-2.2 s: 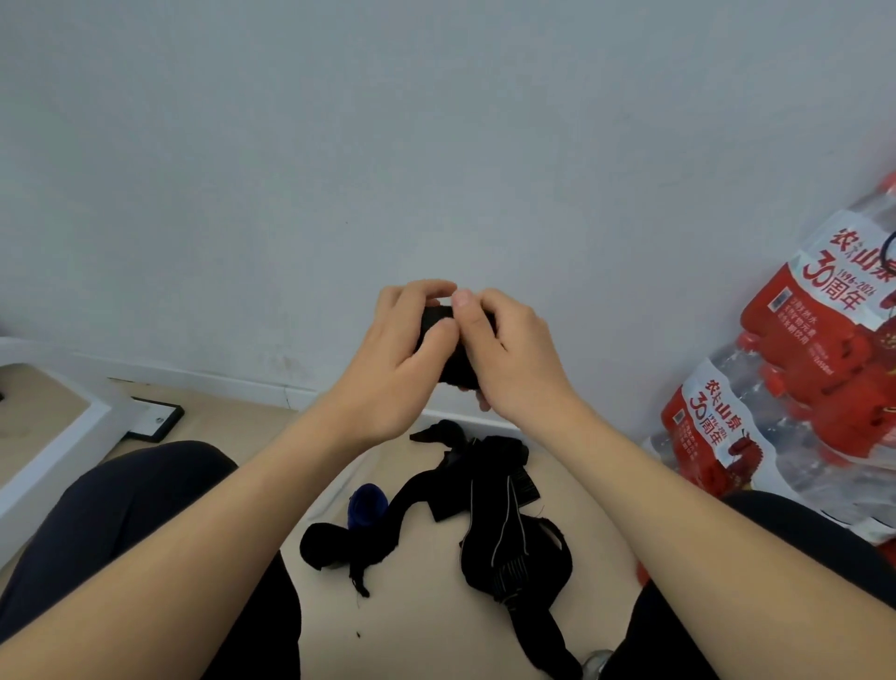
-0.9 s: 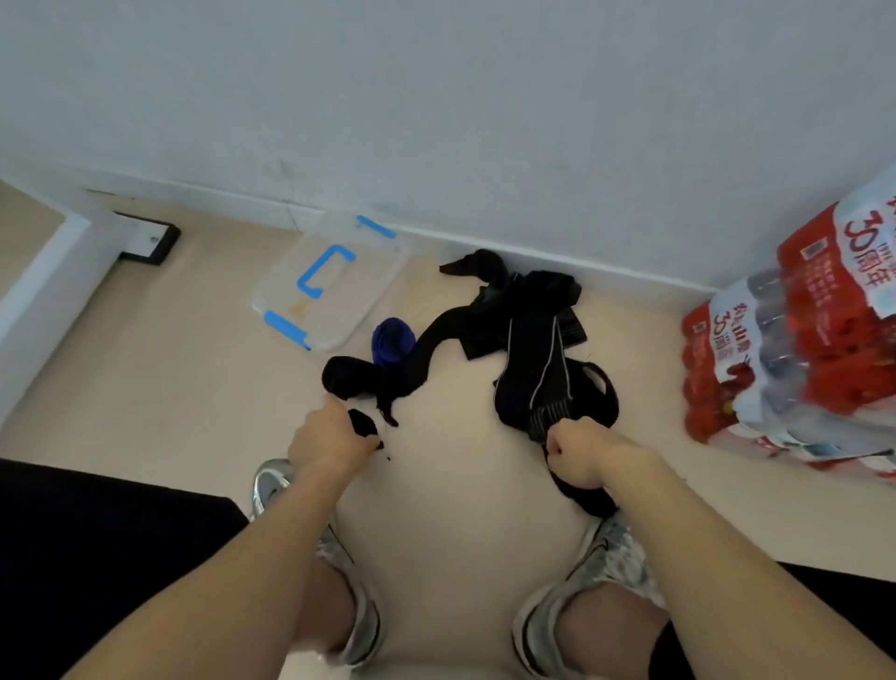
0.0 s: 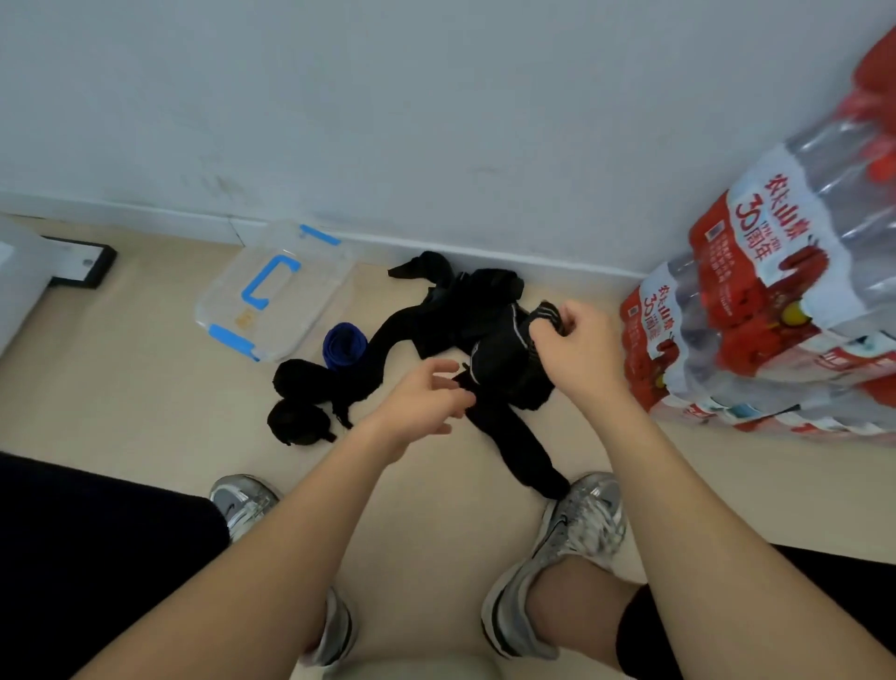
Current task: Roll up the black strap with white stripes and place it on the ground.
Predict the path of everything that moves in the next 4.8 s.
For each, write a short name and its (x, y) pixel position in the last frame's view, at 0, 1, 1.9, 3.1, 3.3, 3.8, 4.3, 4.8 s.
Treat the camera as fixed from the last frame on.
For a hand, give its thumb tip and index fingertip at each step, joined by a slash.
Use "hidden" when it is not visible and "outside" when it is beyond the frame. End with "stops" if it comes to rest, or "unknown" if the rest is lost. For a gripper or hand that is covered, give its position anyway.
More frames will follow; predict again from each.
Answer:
black strap with white stripes: (507, 358) (455, 445) (376, 511) (484, 363) (468, 359) (462, 336) (536, 148) (583, 77)
black wrist brace: (533, 388) (496, 404) (554, 375) (595, 353) stops
left hand: (474, 394)/(463, 367) (403, 421)/(404, 420) (381, 441)/(388, 426) (472, 381)/(491, 372) (459, 364)/(447, 327) (457, 361)/(432, 325) (457, 324)/(451, 330) (513, 234)/(492, 119)
right hand: (540, 327)/(555, 345) (512, 489)/(510, 507) (568, 409)/(551, 388) (515, 373)/(516, 339) (521, 335)/(517, 318) (526, 273)/(524, 286) (591, 51)/(598, 87) outside

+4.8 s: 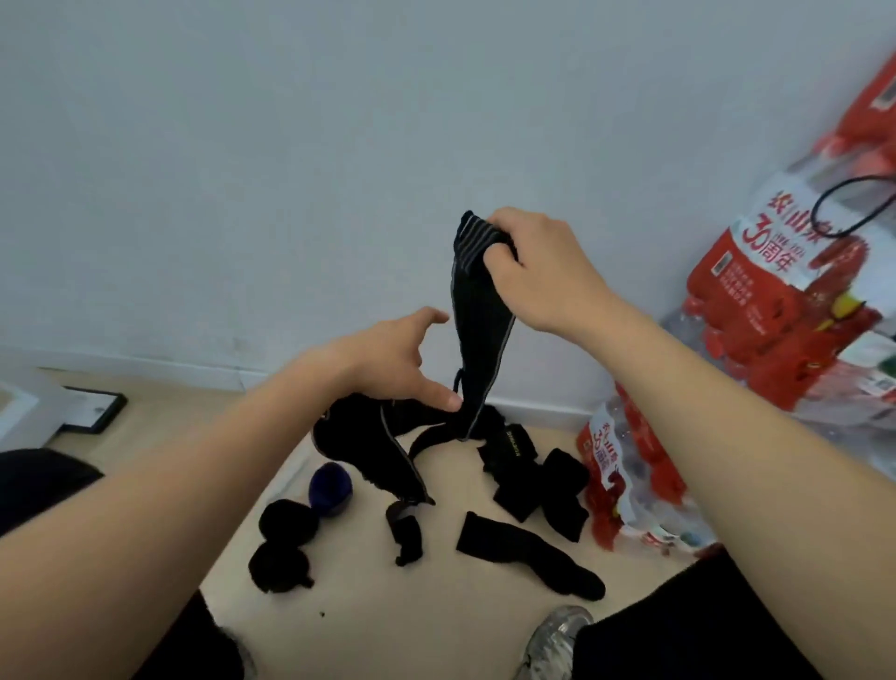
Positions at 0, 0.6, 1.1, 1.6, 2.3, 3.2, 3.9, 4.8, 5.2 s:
black strap with white stripes: (479, 344) (466, 309) (466, 345) (448, 268) (391, 346) (452, 300) (470, 312) (464, 282) (438, 309)
left hand: (462, 401)/(447, 321) (425, 336)/(388, 346) (430, 303)/(430, 312) (422, 223)/(425, 249) (403, 255)/(416, 231) (418, 285)/(442, 269) (360, 232)/(360, 266) (403, 266)/(413, 266) (411, 269)/(432, 246)
right hand: (502, 247)/(490, 260) (567, 176)/(548, 176) (564, 234)/(534, 201) (471, 244)/(431, 261) (447, 351)/(405, 316) (441, 253)/(463, 281) (439, 257)/(440, 284) (463, 248)/(449, 249) (441, 244)/(449, 244)

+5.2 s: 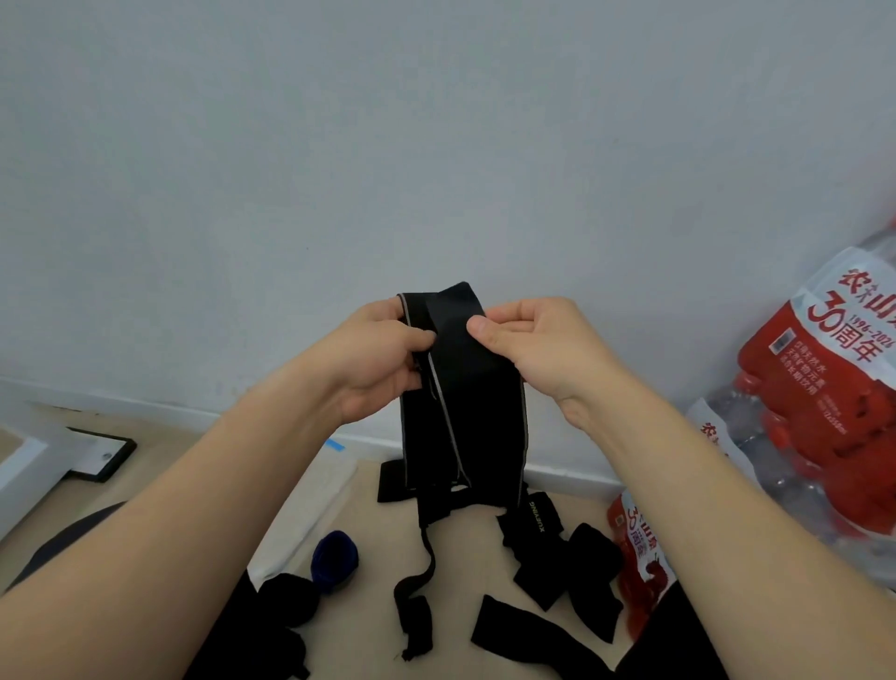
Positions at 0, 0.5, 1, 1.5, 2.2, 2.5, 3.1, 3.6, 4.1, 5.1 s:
black strap with white stripes: (462, 393) (454, 407) (444, 391) (455, 432) (508, 410) (483, 386) (468, 391) (468, 508) (449, 500) (449, 466)
left hand: (434, 348)/(457, 322) (439, 310)/(469, 311) (432, 305)/(450, 300) (413, 297)/(437, 314) (441, 349)/(460, 298) (389, 352)/(422, 343) (437, 475)/(451, 482) (455, 650)/(454, 655) (406, 383)/(412, 402) (431, 316)/(451, 311)
right hand: (468, 322)/(477, 320) (448, 327)/(478, 329) (430, 328)/(442, 346) (420, 326)/(463, 366) (465, 325)/(463, 367) (471, 370)/(446, 381) (490, 363)/(480, 323) (466, 385)/(459, 385) (461, 348)/(482, 357) (480, 314)/(479, 304)

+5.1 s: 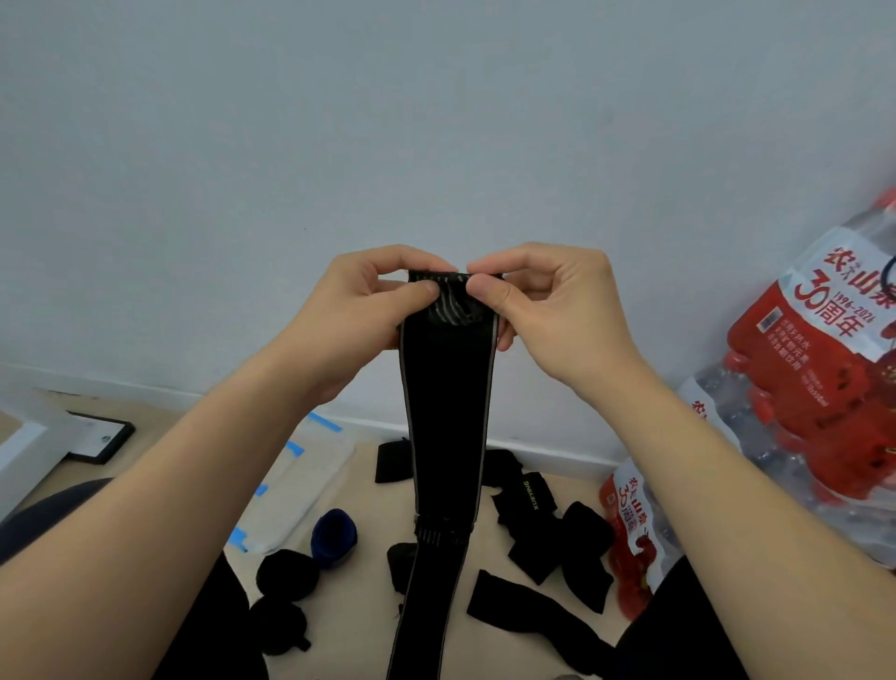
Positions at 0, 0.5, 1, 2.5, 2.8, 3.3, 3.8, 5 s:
black strap with white stripes: (447, 435) (442, 430) (440, 443) (440, 436) (434, 437) (437, 429) (435, 422) (438, 405)
left hand: (429, 290)/(448, 285) (431, 298)/(447, 285) (433, 315)/(440, 313) (437, 284)/(466, 329) (436, 312)/(448, 302) (438, 303)/(449, 324) (427, 309)/(435, 303) (431, 281)/(445, 288)
right hand: (476, 287)/(475, 278) (474, 295)/(473, 288) (480, 314)/(478, 312) (467, 301)/(474, 298) (466, 298)/(465, 316) (475, 306)/(465, 259) (463, 297)/(463, 331) (472, 275)/(462, 284)

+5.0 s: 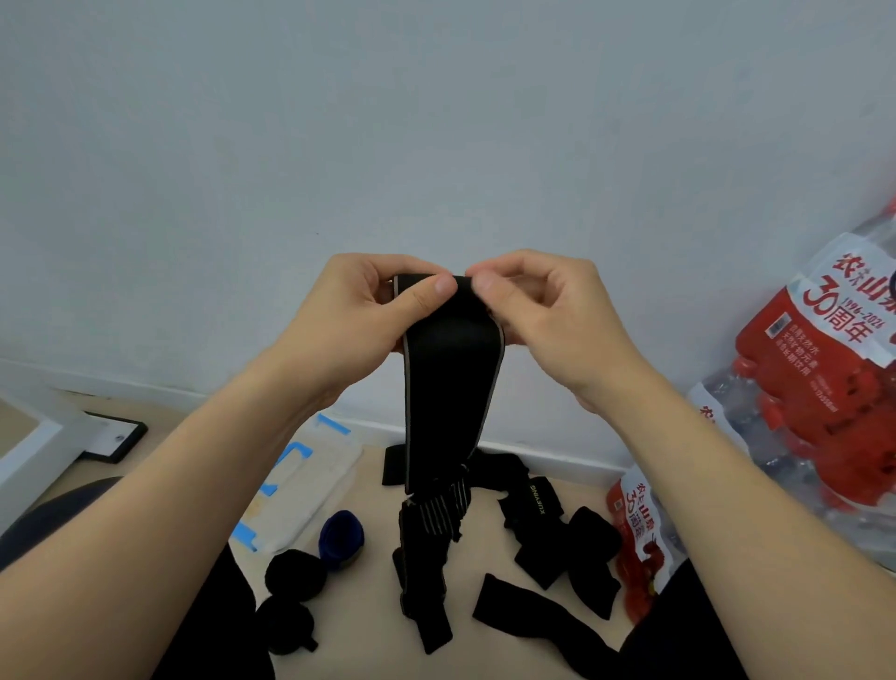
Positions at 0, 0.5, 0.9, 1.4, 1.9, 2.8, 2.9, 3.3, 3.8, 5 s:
black strap with white stripes: (448, 407) (450, 403) (458, 411) (459, 406) (456, 395) (446, 370) stops
left hand: (442, 285)/(456, 292) (449, 294)/(443, 303) (462, 298)/(463, 302) (448, 310)/(448, 304) (445, 287)/(455, 296) (438, 259)/(450, 282) (438, 256)/(456, 290) (448, 267)/(456, 290) (440, 267)/(462, 289) (447, 286)/(477, 313)
right hand: (481, 279)/(472, 288) (495, 261)/(456, 294) (490, 278)/(457, 301) (478, 274)/(449, 307) (473, 267)/(475, 288) (471, 266)/(469, 270) (462, 282)/(462, 270) (484, 275)/(467, 282) (469, 287)/(466, 261) (467, 286)/(476, 284)

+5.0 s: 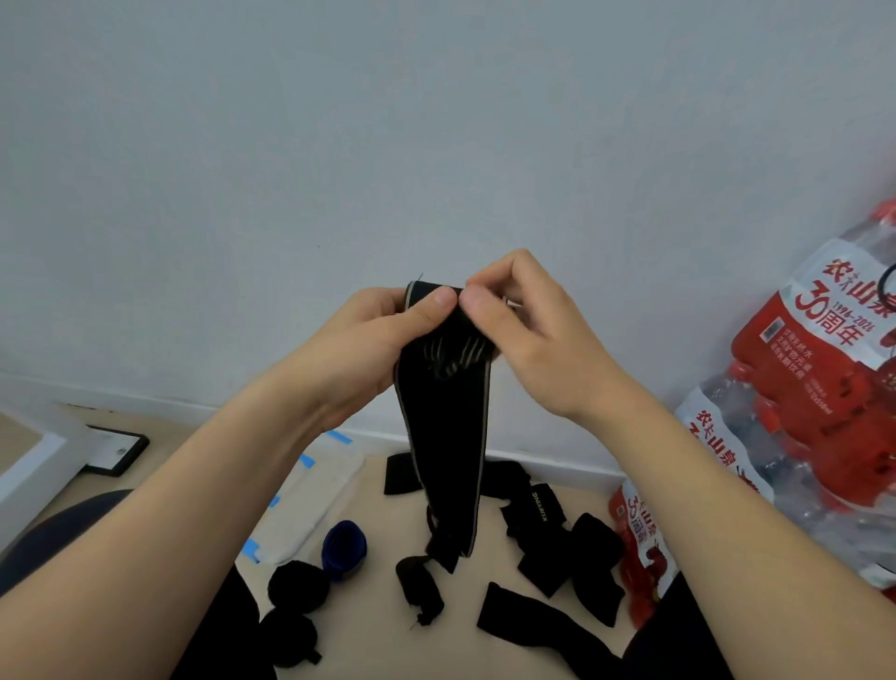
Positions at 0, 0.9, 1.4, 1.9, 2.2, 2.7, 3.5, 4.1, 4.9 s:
black strap with white stripes: (445, 379) (447, 377) (455, 373) (446, 351) (467, 323) (450, 318) (434, 302) (464, 313) (467, 305)
left hand: (447, 297)/(476, 322) (451, 292)/(452, 286) (463, 311)/(459, 287) (412, 302)/(428, 277) (447, 346)/(459, 317) (420, 287)/(430, 308) (433, 318)/(444, 311) (443, 307)/(451, 300) (478, 318)/(443, 292)
right hand: (466, 297)/(475, 294) (469, 290)/(491, 309) (475, 285)/(469, 289) (455, 340)/(460, 290) (497, 294)/(497, 272) (536, 279)/(525, 272) (465, 291)/(446, 322) (475, 292)/(458, 303) (493, 294)/(480, 290)

